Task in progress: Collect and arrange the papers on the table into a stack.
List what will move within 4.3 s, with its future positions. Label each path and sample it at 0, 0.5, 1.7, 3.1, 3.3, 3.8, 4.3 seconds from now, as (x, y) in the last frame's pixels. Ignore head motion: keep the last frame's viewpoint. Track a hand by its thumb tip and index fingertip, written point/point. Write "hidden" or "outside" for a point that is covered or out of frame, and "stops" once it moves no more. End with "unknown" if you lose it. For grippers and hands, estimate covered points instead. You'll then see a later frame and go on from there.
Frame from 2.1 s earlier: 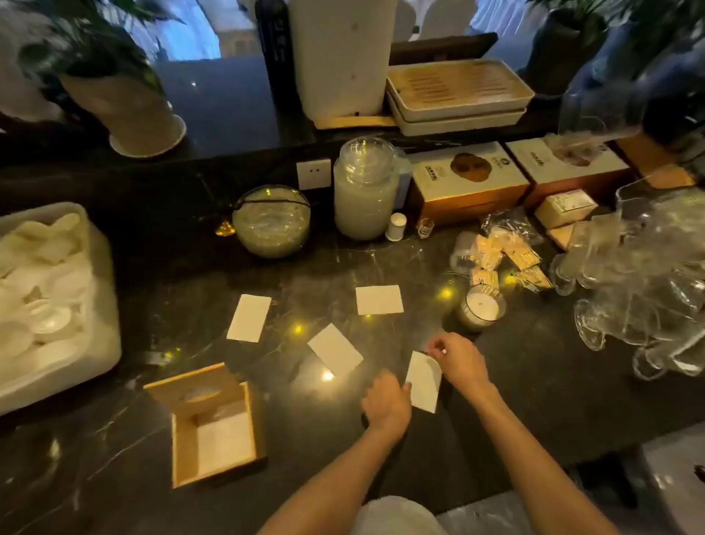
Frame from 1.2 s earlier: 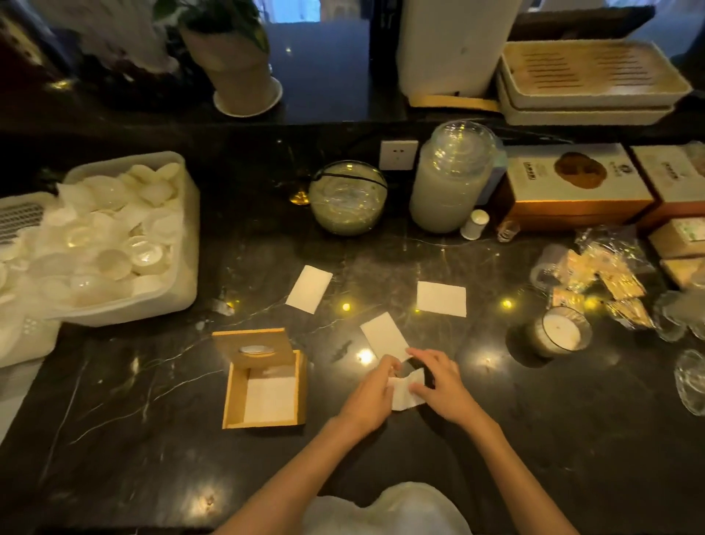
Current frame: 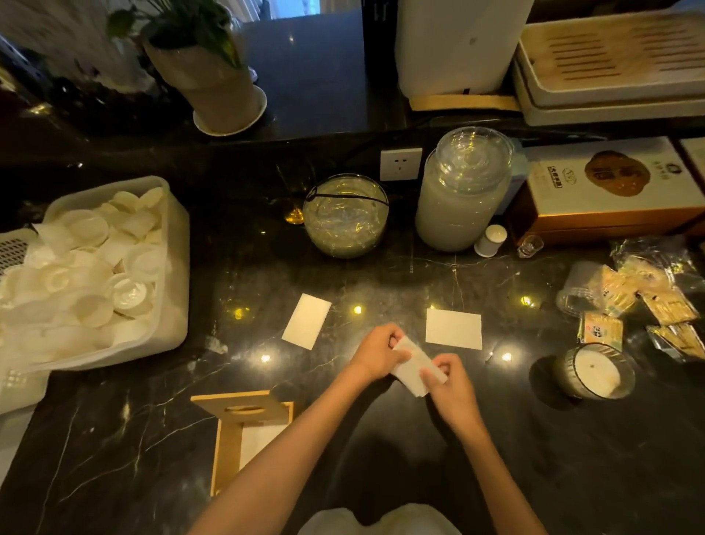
white folded paper: (418, 366) (453, 326) (294, 315) (386, 467) (385, 454) (387, 440) (388, 446)
left hand: (404, 356)/(402, 345) (437, 318)/(430, 303) (298, 332)/(285, 334) (362, 470)/(368, 466) (360, 458)/(368, 453) (368, 448)/(373, 436) (363, 459)/(376, 433)
right hand: (425, 372)/(430, 366) (462, 323)/(480, 304) (306, 303)/(301, 292) (411, 472)/(403, 464) (414, 460)/(404, 450) (407, 446)/(403, 428) (404, 456)/(412, 404)

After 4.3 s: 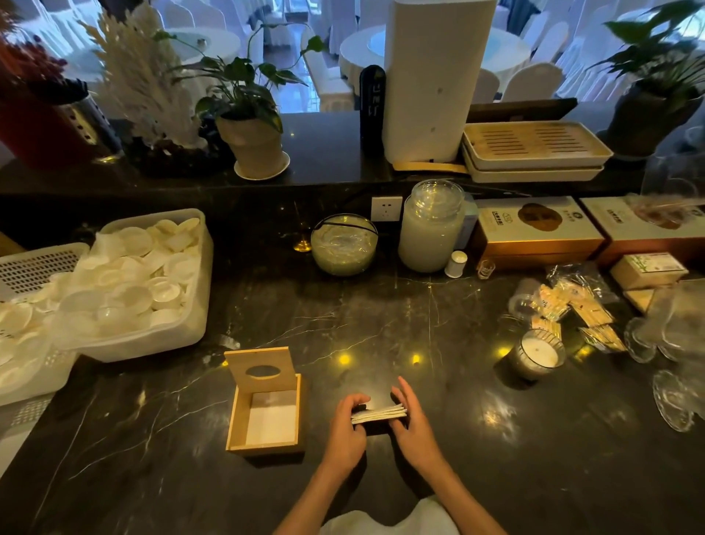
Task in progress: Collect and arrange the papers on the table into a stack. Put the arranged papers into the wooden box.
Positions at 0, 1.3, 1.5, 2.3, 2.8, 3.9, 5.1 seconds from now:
white folded paper: (379, 415) (381, 417) (383, 433) (381, 414) (259, 413) (264, 428) (261, 419)
wooden box with hinged lid: (266, 408) (266, 408) (266, 408) (270, 410) (278, 407) (282, 407) (284, 406)
left hand: (358, 429)/(370, 403) (361, 410)/(363, 402) (368, 416)/(373, 409) (237, 413)/(243, 389) stops
right hand: (393, 424)/(399, 379) (399, 416)/(396, 399) (385, 425)/(378, 409) (381, 423)/(382, 418) (265, 397)/(255, 387) (267, 423)/(261, 404) (244, 426)/(264, 402)

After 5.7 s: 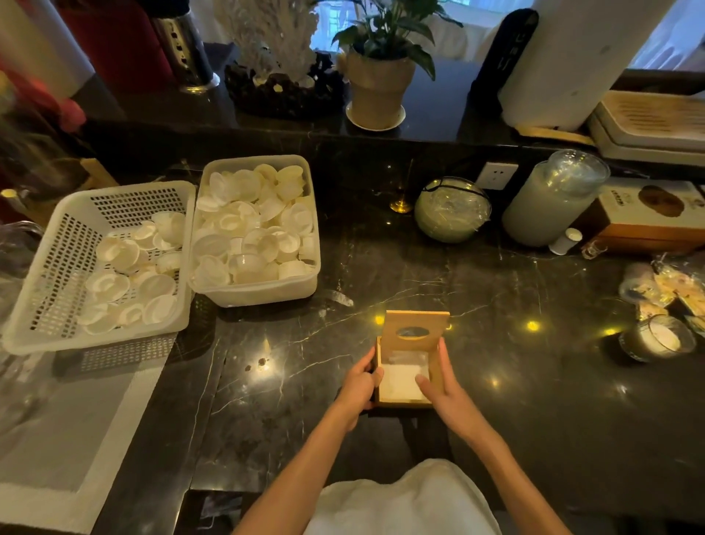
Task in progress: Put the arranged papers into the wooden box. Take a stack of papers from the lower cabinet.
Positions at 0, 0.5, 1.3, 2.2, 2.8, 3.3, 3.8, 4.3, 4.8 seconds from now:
thick stack of white papers: hidden hidden hidden hidden hidden hidden (267, 445) (253, 497) outside
left hand: (378, 369)/(376, 343) (380, 359)/(355, 351) outside outside (239, 530)/(241, 513) unknown
right hand: (413, 376)/(438, 334) (442, 370)/(446, 345) outside (253, 508)/(229, 512) (274, 481)/(265, 472) unknown

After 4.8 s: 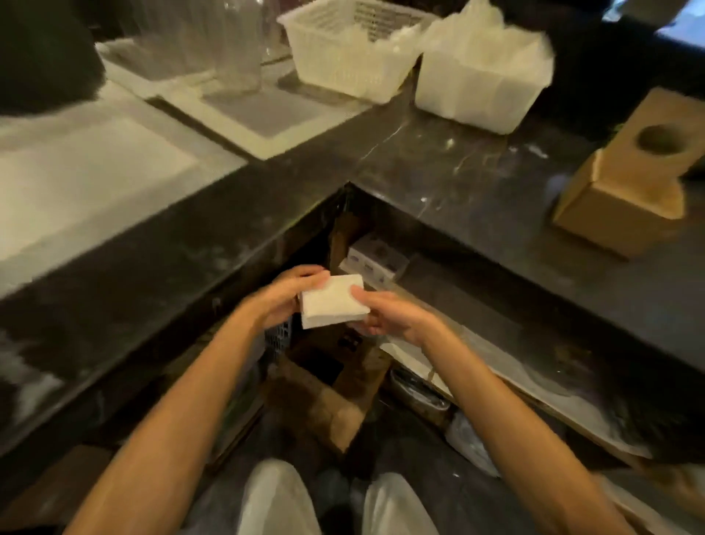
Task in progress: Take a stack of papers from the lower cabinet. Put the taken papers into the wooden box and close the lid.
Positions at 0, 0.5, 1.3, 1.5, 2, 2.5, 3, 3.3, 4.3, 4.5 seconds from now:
thick stack of white papers: (333, 300) (587, 226) outside outside outside outside outside outside outside outside
left hand: (331, 281)/(336, 281) (565, 177)/(570, 197) outside outside outside outside outside outside outside outside
right hand: (353, 293)/(348, 301) (645, 233)/(591, 263) outside outside outside outside outside outside outside outside

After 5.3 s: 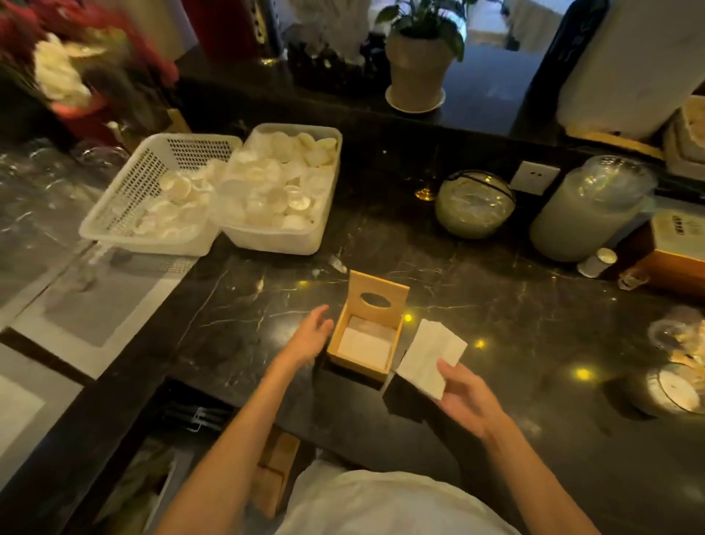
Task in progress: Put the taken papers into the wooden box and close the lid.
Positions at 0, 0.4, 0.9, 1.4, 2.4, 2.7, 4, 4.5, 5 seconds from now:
thick stack of white papers: (431, 357) (343, 319) (344, 329) (346, 329) (337, 324) (334, 322) (359, 332) (354, 329) (345, 314)
left hand: (333, 322)/(330, 307) (335, 325)/(342, 316) (336, 332)/(342, 317) (339, 332)/(343, 317) (338, 329)/(345, 314) (336, 329)/(344, 310) (342, 352)/(353, 328) (358, 339)/(363, 323) (336, 281)/(352, 295)
right hand: (431, 366)/(423, 345) (363, 330)/(359, 301) (362, 338)/(359, 325) (360, 340)/(358, 333) (356, 341)/(354, 322) (356, 335)/(348, 316) (374, 361)/(388, 343) (369, 350)/(381, 324) (419, 304)/(415, 317)

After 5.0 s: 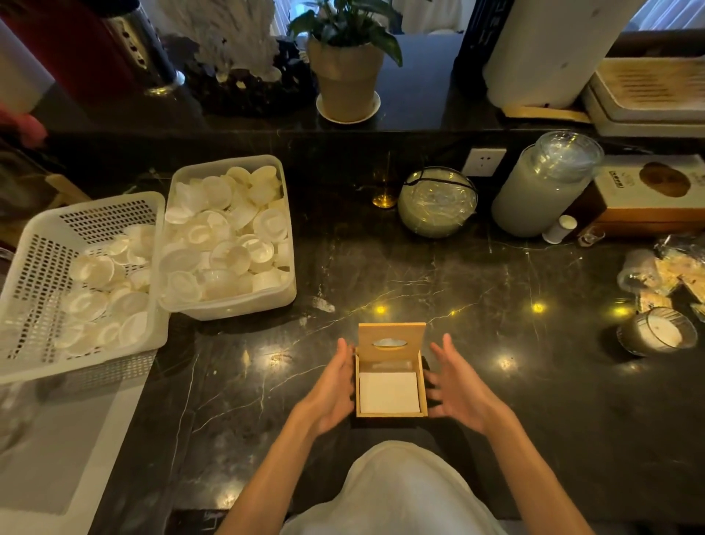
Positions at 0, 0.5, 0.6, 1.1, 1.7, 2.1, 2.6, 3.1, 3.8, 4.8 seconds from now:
left hand: (347, 341)/(362, 343) (344, 331)/(377, 345) (362, 343)/(380, 361) (373, 383)/(355, 340) (371, 385)/(356, 341) (371, 384)/(356, 340) (372, 386)/(358, 340) (376, 386)/(385, 372) (378, 378)/(380, 372) (381, 382)/(380, 381)
right hand: (441, 338)/(431, 344) (443, 327)/(408, 341) (431, 334)/(403, 353) (403, 371)/(406, 355) (387, 386)/(384, 372) (383, 385)/(380, 371) (384, 379)/(385, 370) (397, 392)/(396, 391) (398, 401)/(399, 390) (388, 391)/(387, 388)

